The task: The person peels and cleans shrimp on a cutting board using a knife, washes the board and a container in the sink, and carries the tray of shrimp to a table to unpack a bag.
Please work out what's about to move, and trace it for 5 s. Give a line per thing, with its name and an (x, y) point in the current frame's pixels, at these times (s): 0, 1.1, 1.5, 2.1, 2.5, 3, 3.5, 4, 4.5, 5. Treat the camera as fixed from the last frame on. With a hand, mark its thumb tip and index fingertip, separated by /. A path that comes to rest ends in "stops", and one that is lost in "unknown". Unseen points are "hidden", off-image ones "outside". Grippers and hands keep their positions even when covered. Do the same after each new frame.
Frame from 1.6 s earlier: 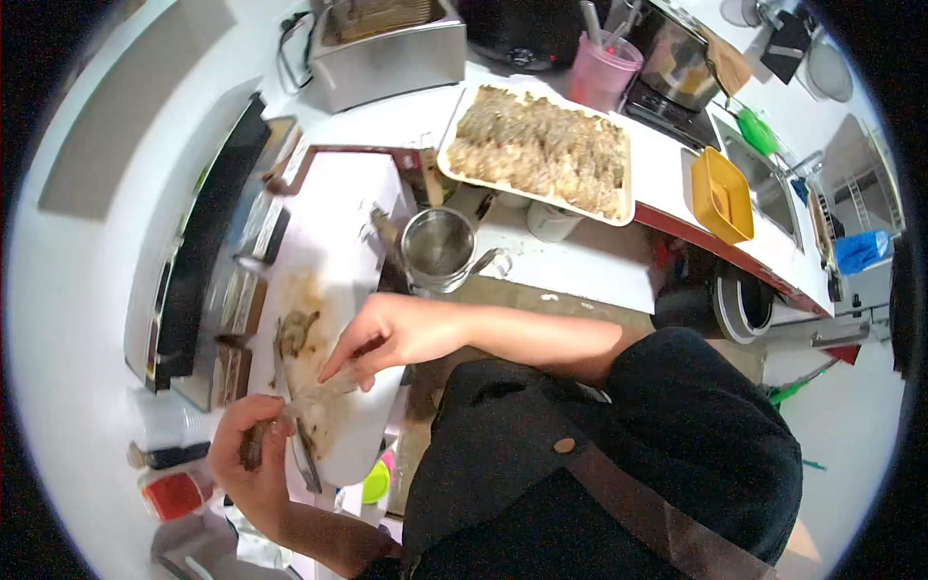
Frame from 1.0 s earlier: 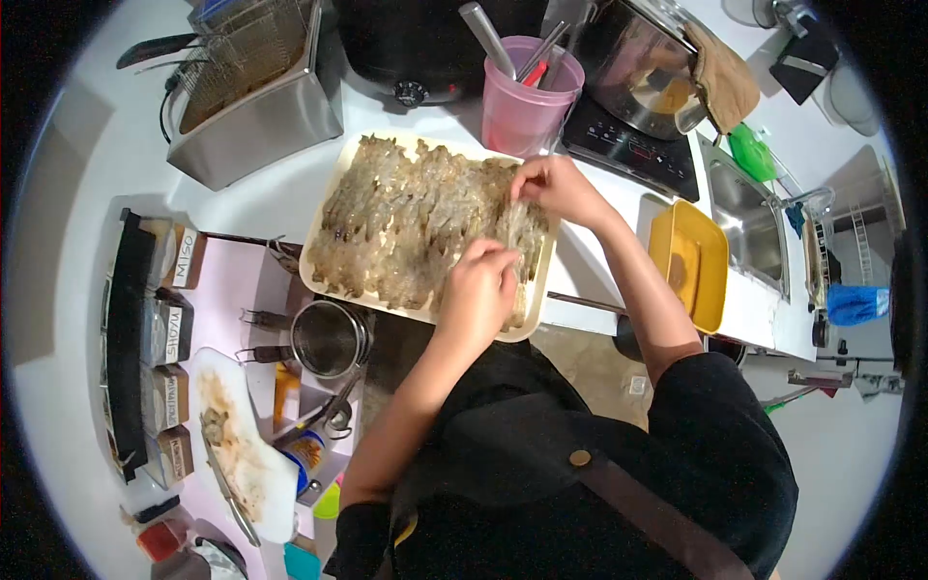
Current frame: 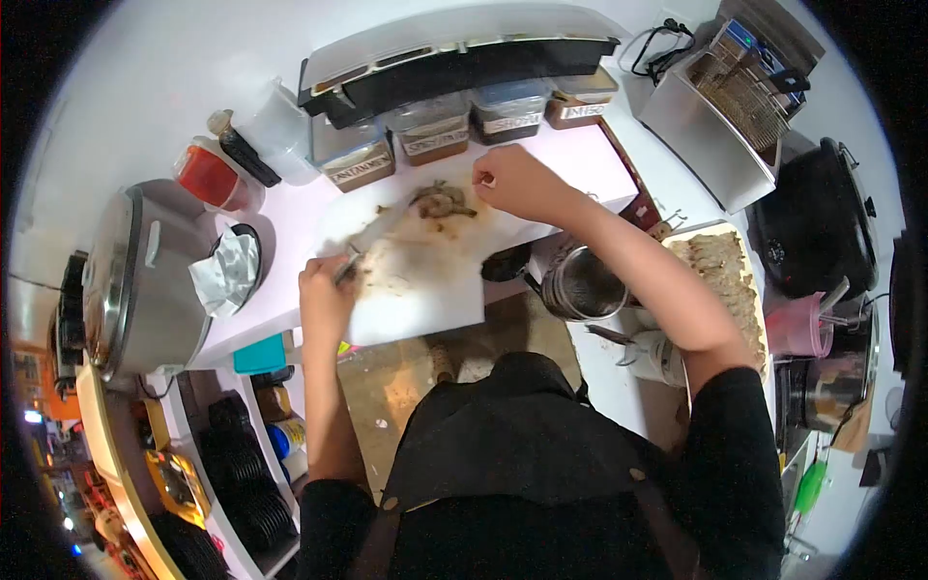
steel kitchen knife: (368, 236) (375, 259) (378, 251) (352, 260) (346, 262) (323, 304) (339, 300) (303, 245) (321, 216) (321, 216)
raw peeled shrimp: (439, 207) (420, 252) (417, 245) (414, 247) (416, 244) (418, 246) (426, 242) (398, 243) (392, 229) (411, 261)
left hand: (343, 283)/(345, 257) (358, 295)/(368, 253) (360, 291)/(374, 254) (341, 298)/(356, 261) (356, 282)/(374, 253) (347, 312)/(359, 272) (369, 302)/(384, 267) (346, 275)/(351, 242) (387, 247)/(393, 224) (398, 271)/(403, 256)
right hand: (480, 185)/(482, 183) (416, 258)/(417, 252) (418, 251)/(418, 240) (419, 246)/(418, 238) (421, 248)/(419, 244) (419, 249)/(419, 241) (430, 246)/(427, 238) (406, 240)/(404, 238) (400, 229)/(398, 217) (422, 262)/(420, 255)

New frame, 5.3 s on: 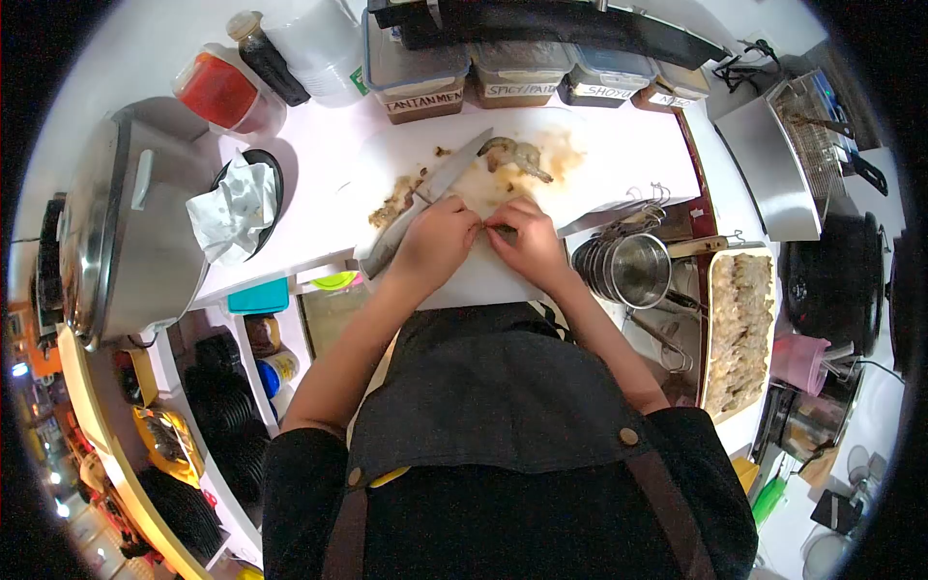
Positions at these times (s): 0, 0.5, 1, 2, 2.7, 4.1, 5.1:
raw peeled shrimp: (483, 225) (485, 221) (476, 219) (441, 216) (461, 223) (475, 220) (750, 354)
left hand: (472, 231)/(476, 222) (473, 224)/(474, 222) (458, 222)/(461, 213) (430, 223)/(433, 215) (446, 222)/(448, 224) (434, 225)/(436, 220) (747, 352)/(754, 345)
right hand: (496, 230)/(496, 222) (491, 227)/(491, 219) (493, 224)/(489, 212) (450, 222)/(450, 215) (470, 228)/(472, 221) (496, 233)/(498, 224) (750, 367)/(750, 346)

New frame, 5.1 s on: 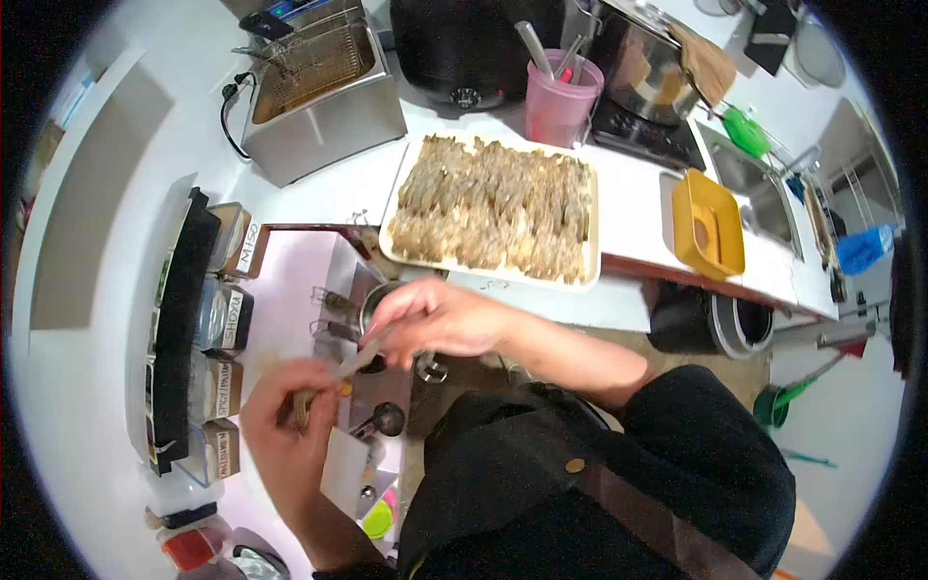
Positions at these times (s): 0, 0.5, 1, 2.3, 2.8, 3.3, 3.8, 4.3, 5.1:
steel kitchen knife: (268, 486) (268, 486) (268, 486) (275, 524) (280, 498) (276, 509) (277, 512) (269, 518) (266, 530)
raw peeled shrimp: (355, 362) (462, 150) hidden hidden hidden hidden hidden hidden hidden
raw peeled shrimp: (271, 408) (271, 408) (271, 408) (289, 465) (295, 462) (298, 460) (300, 452) (297, 451) (297, 446)
left hand: (332, 390)/(326, 381) (458, 191)/(469, 175) (283, 474)/(271, 460) (306, 536)/(276, 521) (317, 517)/(291, 496) (308, 520)/(288, 497) (312, 519)/(291, 495) (308, 520)/(287, 495) (314, 525)/(295, 502)
right hand: (388, 345)/(366, 338) (477, 143)/(462, 141) (258, 311)/(250, 310) (289, 460)/(283, 458) (299, 464)/(290, 459) (300, 465)/(293, 462) (301, 458)/(295, 455) (298, 456)/(291, 454) (301, 456)/(293, 448)

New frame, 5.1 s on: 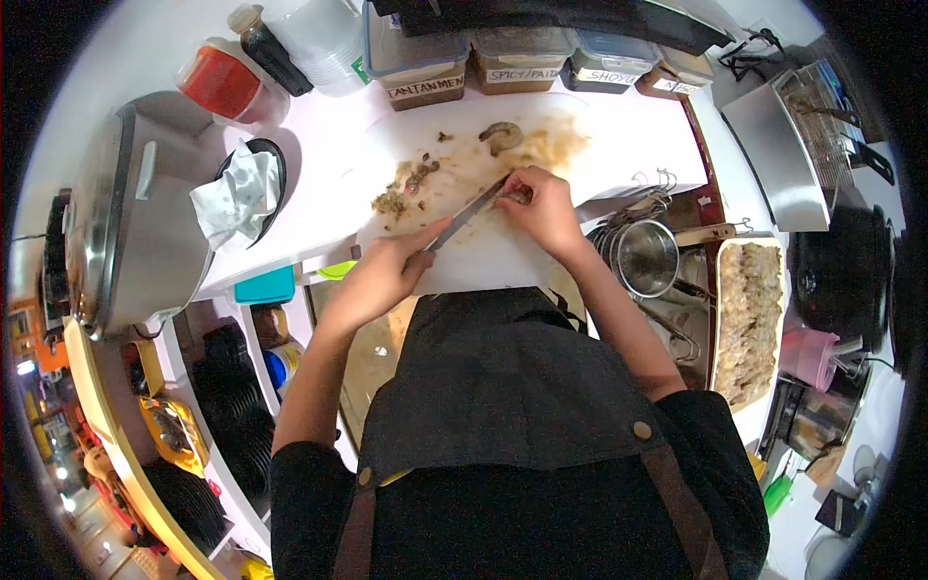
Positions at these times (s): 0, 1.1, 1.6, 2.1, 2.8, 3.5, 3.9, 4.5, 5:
steel kitchen knife: (454, 225) (435, 186) (435, 186) (435, 186) (435, 186) (420, 171) (386, 179) stops
raw peeled shrimp: (512, 196) (500, 212) (506, 208) (491, 225) (487, 195) (486, 195) (488, 189) (478, 191) (458, 197)
left hand: (429, 262)/(446, 222) (481, 215)/(489, 207) (493, 209)/(492, 208) (488, 200)/(494, 185) (494, 159)/(494, 161) (387, 218)/(388, 201) (483, 210)/(473, 194) (458, 203)/(459, 189) (446, 201)/(447, 196)
right hand: (503, 206)/(510, 193) (516, 215)/(512, 203) (510, 210)/(513, 204) (507, 198)/(508, 178) (498, 174)/(496, 156) (500, 171)/(494, 158) (517, 186)/(513, 174) (498, 193)/(496, 180) (466, 200)/(463, 194)

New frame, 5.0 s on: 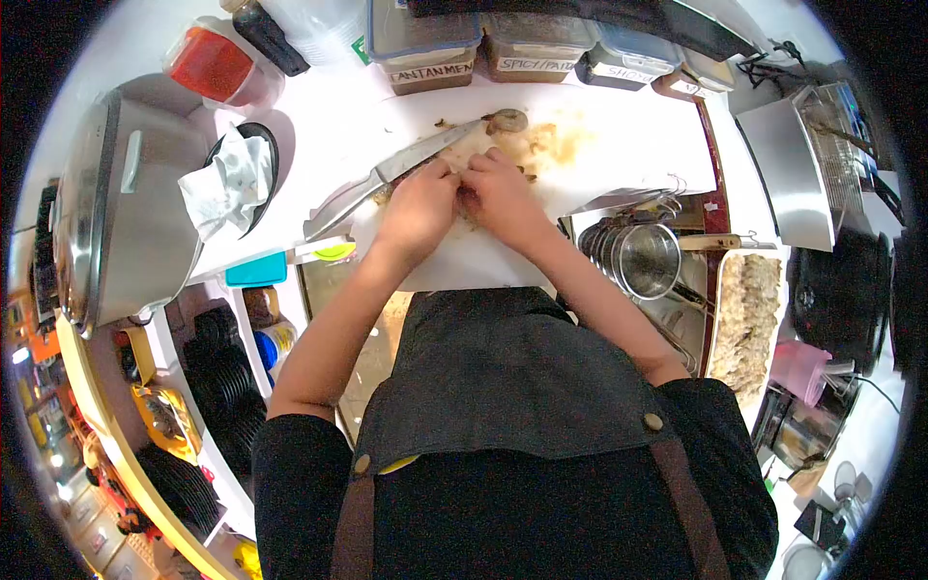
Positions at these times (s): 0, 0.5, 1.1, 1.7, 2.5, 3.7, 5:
steel kitchen knife: (389, 170) (389, 170) (389, 170) (389, 170) (389, 170) (389, 170) (437, 195)
raw peeled shrimp: (461, 191) (444, 188) (427, 197) (464, 182) (458, 231) hidden hidden
raw peeled shrimp: (509, 119) (509, 119) (509, 119) (509, 119) (509, 119) (509, 119) (514, 162)
left hand: (448, 195)/(449, 189) (442, 197)/(438, 186) (424, 200)/(424, 189) (417, 199)/(413, 198) (466, 240)/(477, 225) (722, 382)/(733, 370) (418, 239)/(424, 188)
right hand: (469, 195)/(466, 189) (454, 190)/(454, 183) (433, 199)/(431, 184) (517, 189)/(513, 182) (444, 289)/(442, 221) (790, 329)/(793, 319) (509, 169)/(519, 169)

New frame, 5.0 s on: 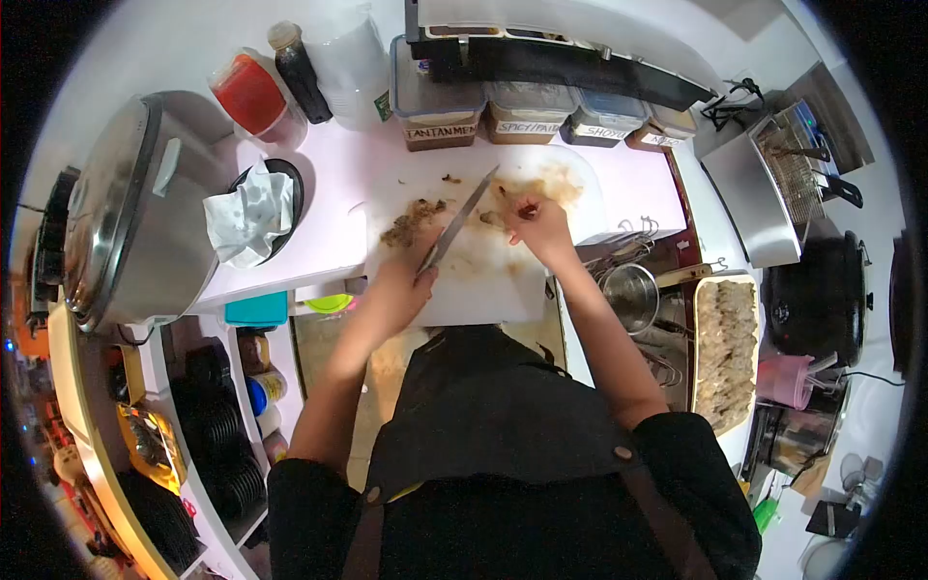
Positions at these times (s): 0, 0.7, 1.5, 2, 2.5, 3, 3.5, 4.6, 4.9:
steel kitchen knife: (447, 236) (460, 250) (440, 249) (422, 249) (459, 256) (457, 257) (438, 269) stops
raw peeled shrimp: (510, 212) (510, 210) (506, 211) (495, 209) (480, 245) (493, 237) (492, 237) (486, 227) (513, 209)
left hand: (431, 273)/(438, 228) (452, 297)/(453, 253) (429, 296)/(430, 250) (409, 292)/(411, 242) (437, 296)/(454, 251) (438, 289)/(453, 244) (415, 304)/(434, 257) (420, 317)/(422, 271) (419, 311)/(424, 265)
right hand: (506, 217)/(515, 217) (514, 222)/(522, 224) (514, 222)/(523, 223) (498, 221)/(504, 213) (492, 249)/(489, 239) (496, 240)/(493, 231) (496, 242)/(499, 230) (491, 232)/(490, 216) (506, 218)/(512, 207)

